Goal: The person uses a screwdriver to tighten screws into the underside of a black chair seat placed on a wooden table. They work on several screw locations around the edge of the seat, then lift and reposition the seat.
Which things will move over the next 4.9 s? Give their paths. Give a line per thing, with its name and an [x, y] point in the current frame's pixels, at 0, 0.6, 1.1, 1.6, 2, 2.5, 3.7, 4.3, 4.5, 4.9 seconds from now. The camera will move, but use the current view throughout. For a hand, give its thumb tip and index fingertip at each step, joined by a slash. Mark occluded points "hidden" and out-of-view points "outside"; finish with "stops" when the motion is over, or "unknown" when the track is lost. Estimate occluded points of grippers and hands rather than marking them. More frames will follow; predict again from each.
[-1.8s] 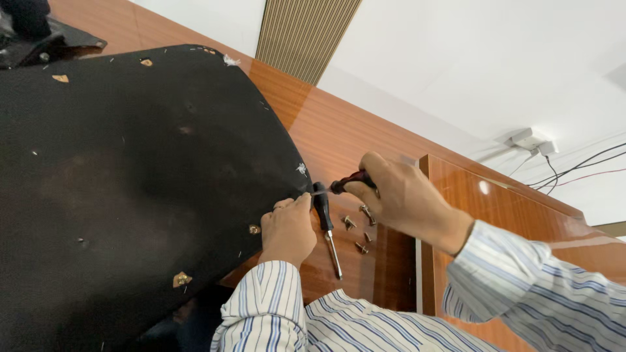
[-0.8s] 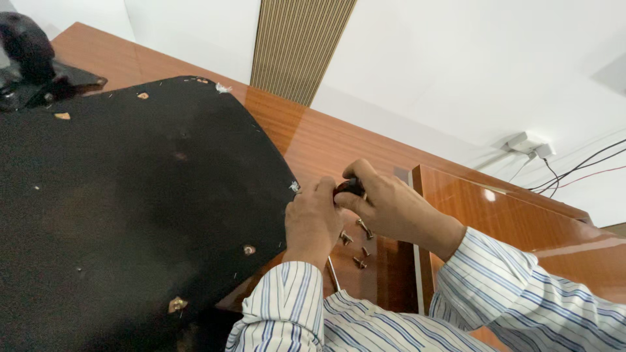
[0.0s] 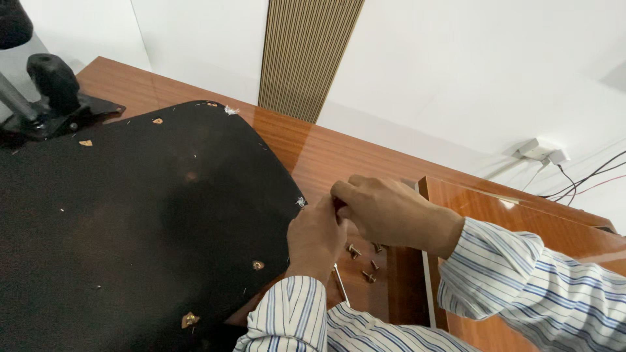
red-handled screwdriver: hidden hidden hidden hidden hidden hidden [327, 241] [360, 206] [364, 213] [338, 217]
left hand: [343, 211]/[334, 210] [342, 213]/[333, 206] [345, 210]/[339, 208] [352, 213]/[346, 209] [355, 220]/[350, 215] [354, 222]/[349, 215] [297, 259]/[293, 232] stops
right hand: [342, 219]/[344, 206] [342, 212]/[358, 208] [351, 220]/[346, 204] [348, 212]/[368, 215] [354, 229]/[347, 210] [346, 217]/[350, 213] [363, 215]/[357, 201] [394, 191]/[391, 201] [390, 210]/[390, 211] [353, 239]/[362, 221]

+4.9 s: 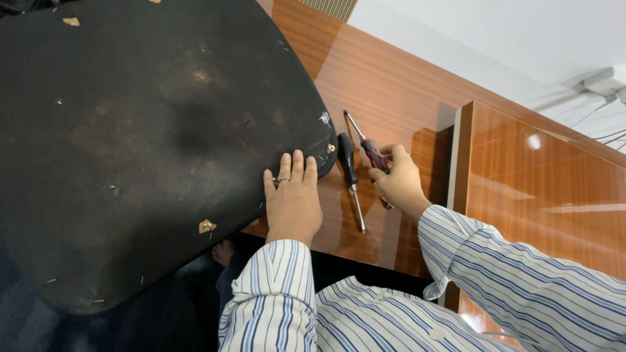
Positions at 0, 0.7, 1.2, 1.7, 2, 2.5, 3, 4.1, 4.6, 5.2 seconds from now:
red-handled screwdriver: [369, 149] [361, 174] stops
black-handled screwdriver: [351, 180] [355, 175] [390, 137] [384, 144] [380, 145] [363, 142] [351, 141] [343, 144] [352, 125] [349, 125]
left hand: [307, 191]/[308, 158] [325, 196]/[316, 172] [346, 162]/[343, 158] [340, 178]/[336, 169] [345, 187]/[339, 177] [348, 149]/[340, 140] [337, 149]/[334, 148] [350, 141]/[337, 139] [353, 131]/[345, 133] [352, 137]/[341, 141]
right hand: [372, 171]/[385, 153] [351, 188]/[353, 182] [396, 128]/[392, 123] [385, 144]/[388, 132] [380, 144]/[382, 137] [355, 145]/[364, 135] [356, 148]/[349, 119] [348, 156]/[334, 133] [349, 130]/[360, 110] [351, 127]/[347, 107]

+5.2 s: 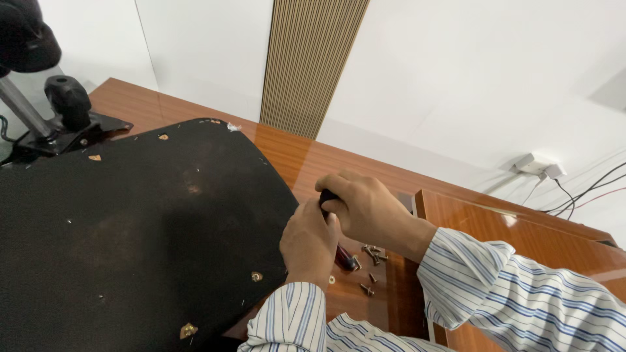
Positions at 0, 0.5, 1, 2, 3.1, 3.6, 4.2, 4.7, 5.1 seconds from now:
black-handled screwdriver: [326, 201] [325, 209] [325, 204] [333, 212] [340, 212] [328, 215] [329, 223] stops
left hand: [331, 213]/[323, 218] [330, 212]/[322, 212] [326, 209]/[325, 220] [332, 218]/[329, 218] [304, 270]/[299, 247] [308, 262]/[301, 256] [322, 228]/[320, 223] [324, 231]/[318, 229] [324, 233]/[320, 232]
right hand: [329, 205]/[324, 190] [334, 212]/[320, 201] [328, 215]/[328, 198] [334, 222]/[343, 207] [359, 214]/[356, 194] [346, 222]/[331, 208] [331, 234]/[333, 217] [334, 220]/[336, 201] [343, 240]/[346, 216]

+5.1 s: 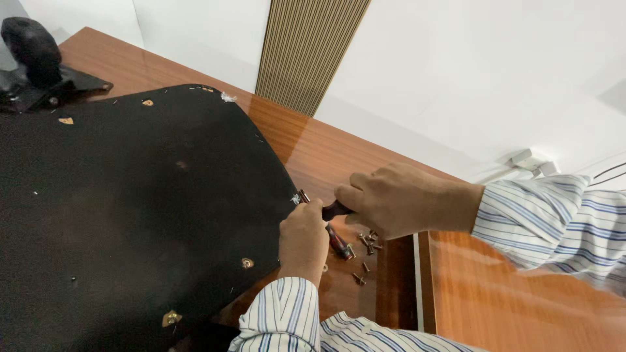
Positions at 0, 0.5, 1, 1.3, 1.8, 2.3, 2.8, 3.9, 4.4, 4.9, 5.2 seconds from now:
black-handled screwdriver: [332, 210] [332, 220] [325, 222] [328, 216] [330, 221] [339, 226] [337, 230] [331, 215] [336, 211] [338, 209] [339, 203]
left hand: [323, 218]/[319, 217] [323, 221]/[321, 218] [319, 218]/[320, 215] [322, 217]/[322, 213] [320, 221]/[320, 220] [337, 224]/[334, 226] [338, 223]/[328, 226] [339, 221]/[328, 218] [299, 254]/[296, 229] stops
right hand: [346, 226]/[350, 201] [348, 233]/[330, 212] [331, 234]/[325, 219] [333, 226]/[323, 210] [345, 246]/[332, 222] [334, 232]/[350, 232] [343, 244]/[339, 227] [334, 204]/[354, 215] [354, 221]/[349, 199] [349, 208]/[360, 194] [353, 204]/[351, 182]

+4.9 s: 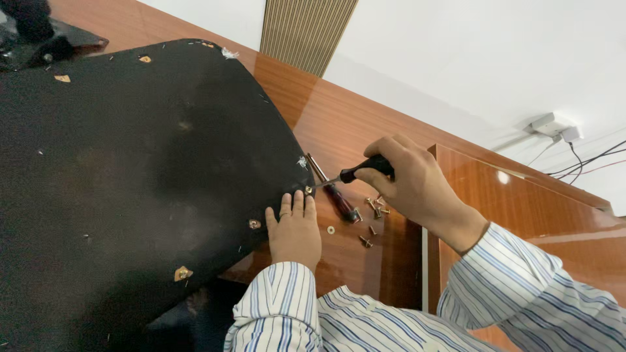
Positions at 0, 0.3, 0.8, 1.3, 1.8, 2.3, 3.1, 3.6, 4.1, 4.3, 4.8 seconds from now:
black-handled screwdriver: [349, 175] [350, 169] [346, 176] [336, 176] [341, 177] [350, 176] [353, 172] [341, 164] stops
left hand: [309, 221]/[307, 194] [309, 219]/[306, 194] [306, 213]/[304, 206] [308, 218]/[306, 205] [311, 222]/[307, 204] [318, 228]/[313, 208] [321, 217]/[308, 218] [312, 210]/[303, 213] [322, 220]/[307, 211] [318, 220]/[300, 206] [311, 214]/[303, 205]
right hand: [361, 174]/[372, 159] [365, 170]/[363, 147] [359, 180]/[358, 155] [345, 176]/[344, 161] [351, 182]/[347, 169] [362, 182]/[351, 162] [362, 163]/[366, 146] [358, 160]/[352, 139] [355, 153]/[367, 142] [355, 159]/[361, 139] [355, 158]/[355, 142]

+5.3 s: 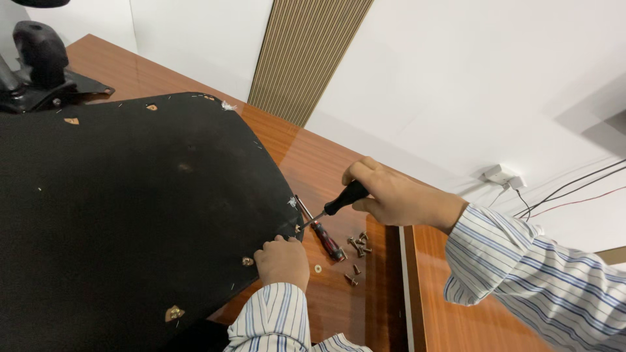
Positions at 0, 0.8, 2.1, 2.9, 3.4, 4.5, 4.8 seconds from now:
left hand: [295, 255]/[288, 251] [296, 265]/[287, 241] [296, 271]/[289, 234] [297, 259]/[290, 234] [296, 264]/[289, 234] [299, 261]/[285, 244] [298, 264]/[291, 237]
right hand: [352, 208]/[345, 184] [363, 205]/[372, 193] [343, 195]/[354, 194] [347, 189]/[363, 185] [353, 192]/[369, 192] [330, 191]/[343, 179] [349, 202]/[343, 180]

